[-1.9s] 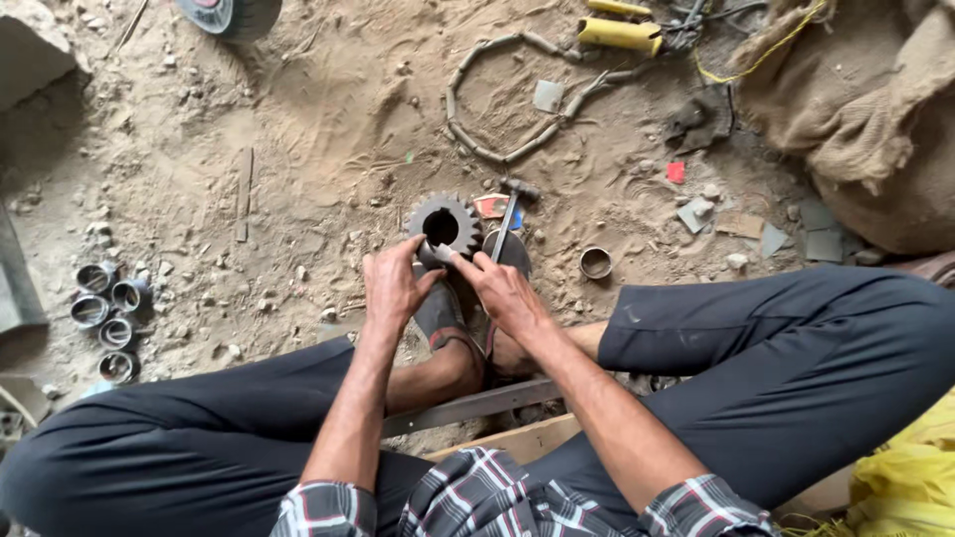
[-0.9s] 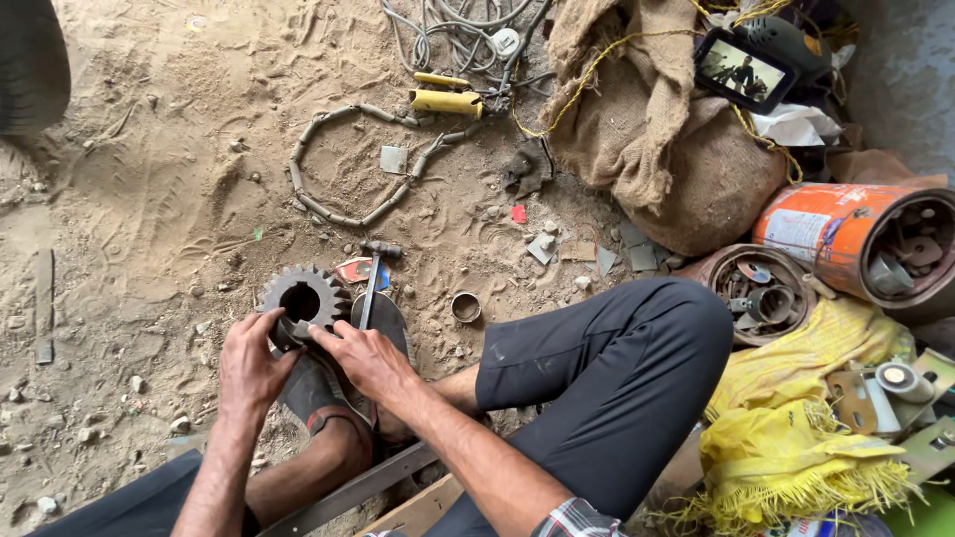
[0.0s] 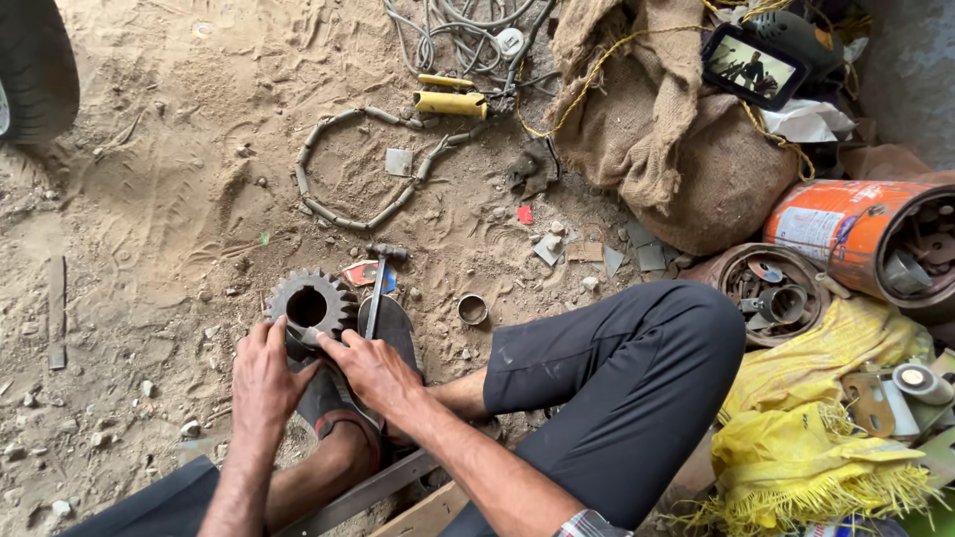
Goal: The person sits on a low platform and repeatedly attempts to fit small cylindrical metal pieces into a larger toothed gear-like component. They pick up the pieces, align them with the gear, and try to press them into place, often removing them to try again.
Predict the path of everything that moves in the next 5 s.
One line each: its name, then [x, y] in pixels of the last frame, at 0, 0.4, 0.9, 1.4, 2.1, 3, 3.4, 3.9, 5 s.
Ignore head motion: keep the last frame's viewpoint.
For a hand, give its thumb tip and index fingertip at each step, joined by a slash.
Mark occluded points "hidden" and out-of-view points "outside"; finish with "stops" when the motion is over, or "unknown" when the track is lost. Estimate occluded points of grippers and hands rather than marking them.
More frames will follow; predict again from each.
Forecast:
short metal ring sleeve: [297, 345] [294, 340] [297, 340] [294, 344] [289, 341] [287, 341] [293, 346] [288, 345] [275, 330]
left hand: [314, 365]/[280, 316] [305, 360]/[285, 312] [308, 363]/[284, 310] [305, 366]/[282, 312] [301, 363]/[288, 319] [294, 362]/[281, 318] [296, 373]/[276, 320] [300, 371]/[278, 327] [306, 343]/[257, 306]
right hand: [354, 359]/[320, 331] [359, 361]/[321, 332] [358, 359]/[322, 333] [358, 364]/[322, 336] [354, 362]/[319, 333] [355, 364]/[317, 333] [351, 367]/[317, 338] [350, 364]/[312, 337] [357, 357]/[344, 330]

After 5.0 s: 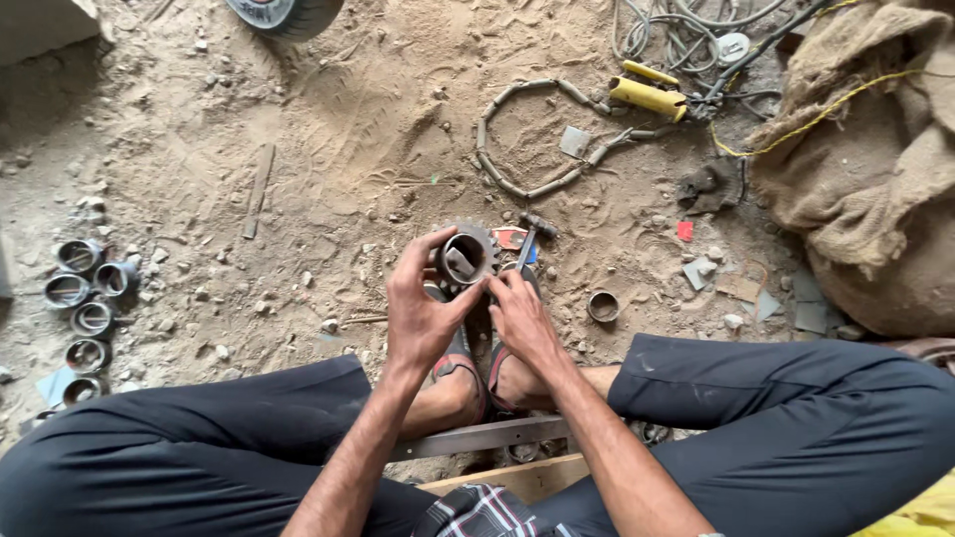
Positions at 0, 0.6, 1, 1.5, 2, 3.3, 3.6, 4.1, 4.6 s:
short metal ring sleeve: [463, 258] [484, 284] [488, 278] [489, 279] [489, 277] [492, 276] [492, 275] [496, 276] [502, 279]
metal rod tool with teal end: [476, 276] [497, 273] stops
left hand: [485, 279]/[455, 231] [503, 307]/[483, 256] [502, 306]/[491, 251] [503, 303]/[488, 250] [501, 304]/[485, 253] [506, 305]/[490, 255] [505, 304]/[491, 254] [508, 305]/[493, 253] [514, 312]/[501, 253]
right hand: [492, 308]/[487, 279] [511, 293]/[501, 273] [497, 283]/[491, 289] [504, 278]/[489, 284] [504, 281]/[495, 287] [510, 276]/[490, 286] [511, 274]/[498, 289] [520, 270]/[493, 287] [519, 268]/[494, 288]

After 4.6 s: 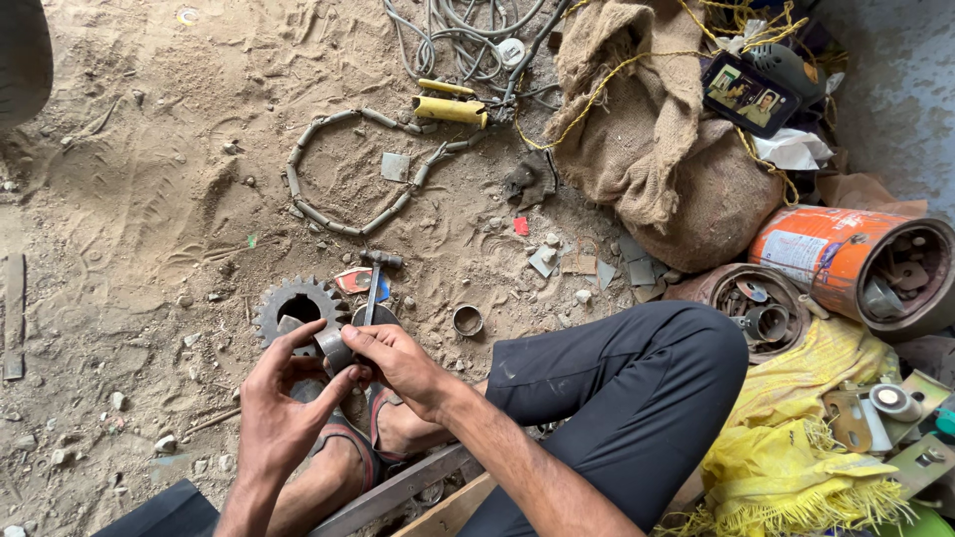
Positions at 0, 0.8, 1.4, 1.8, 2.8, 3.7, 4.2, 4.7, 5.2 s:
short metal ring sleeve: [334, 348] [340, 357] [328, 348] [321, 345] [321, 346] [266, 334] [310, 344] [326, 347] [318, 347]
left hand: [357, 378]/[324, 321] [358, 388]/[333, 324] [348, 378]/[315, 317] [343, 375]/[309, 315] [341, 372]/[310, 317] [293, 348]/[256, 321] [336, 366]/[299, 320] [348, 378]/[315, 321] [340, 376]/[309, 319]
right hand: [349, 329]/[330, 359] [362, 316]/[334, 349] [345, 340]/[337, 350] [344, 341]/[335, 349] [342, 336]/[332, 341] [348, 322]/[353, 322] [366, 310]/[351, 305] [346, 343]/[332, 349] [340, 356]/[335, 352]

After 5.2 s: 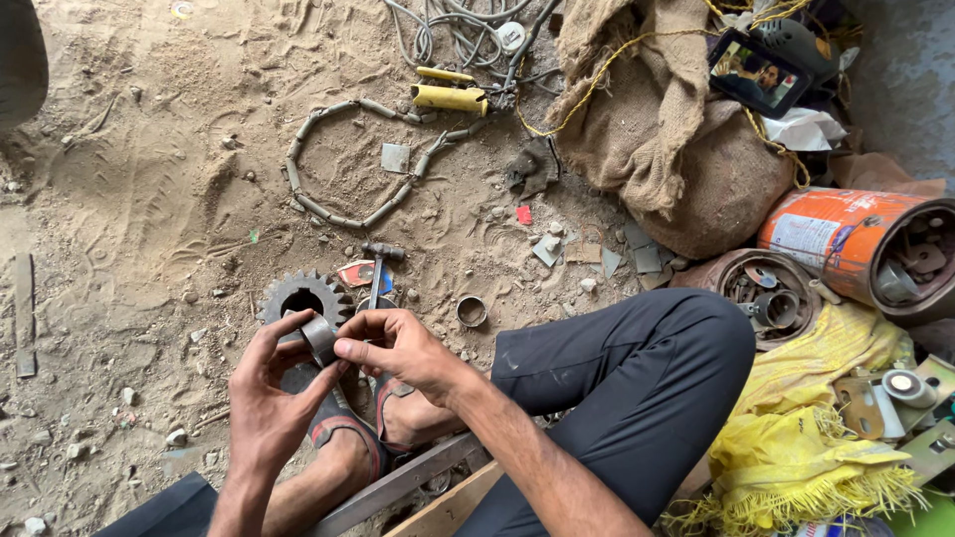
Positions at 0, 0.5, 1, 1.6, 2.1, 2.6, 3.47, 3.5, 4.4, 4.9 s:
left hand: [341, 369]/[310, 313] [342, 366]/[309, 317] [323, 349]/[295, 318] [318, 351]/[305, 320] [313, 354]/[301, 318] [310, 355]/[300, 319] [307, 347]/[310, 317] [306, 347]/[310, 317] [312, 354]/[322, 318] [303, 351]/[308, 314]
right hand: [340, 349]/[336, 346] [344, 350]/[340, 343] [340, 346]/[328, 345] [334, 360]/[337, 349] [331, 364]/[332, 350] [329, 366]/[330, 350] [334, 357]/[330, 350] [335, 354]/[331, 350] [330, 365]/[319, 365] [332, 363]/[325, 356]

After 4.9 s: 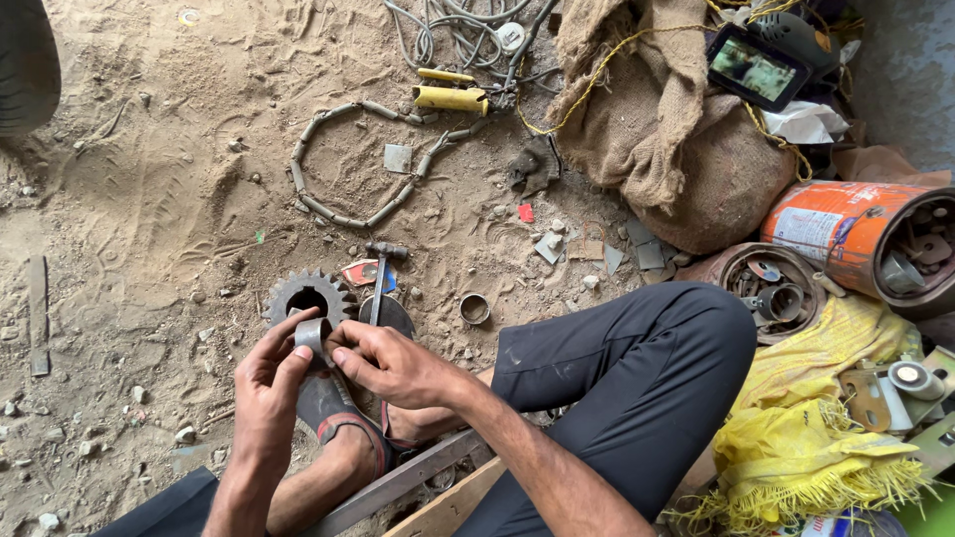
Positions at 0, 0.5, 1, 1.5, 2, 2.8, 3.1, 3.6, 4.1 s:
short metal ring sleeve: [312, 339] [297, 338] [307, 343] [305, 345] [294, 347] [289, 352] [297, 349] [298, 339] [266, 350]
small metal hammer: [379, 279] [379, 279] [379, 279] [379, 279] [379, 279] [363, 292] [377, 283] [387, 283] [366, 275]
left hand: [306, 350]/[311, 314] [282, 345]/[296, 313] [299, 348]/[309, 316] [301, 349]/[306, 319] [262, 347]/[297, 311] [251, 357]/[300, 311] [257, 358]/[302, 312] [291, 344]/[288, 320] [293, 338]/[261, 321]
right hand: [334, 361]/[328, 355] [350, 320]/[351, 340] [329, 371]/[322, 361] [326, 368]/[322, 363] [366, 293]/[372, 294] [364, 303]/[385, 272] [364, 304]/[378, 291] [384, 300]/[403, 291] [396, 297]/[400, 290]

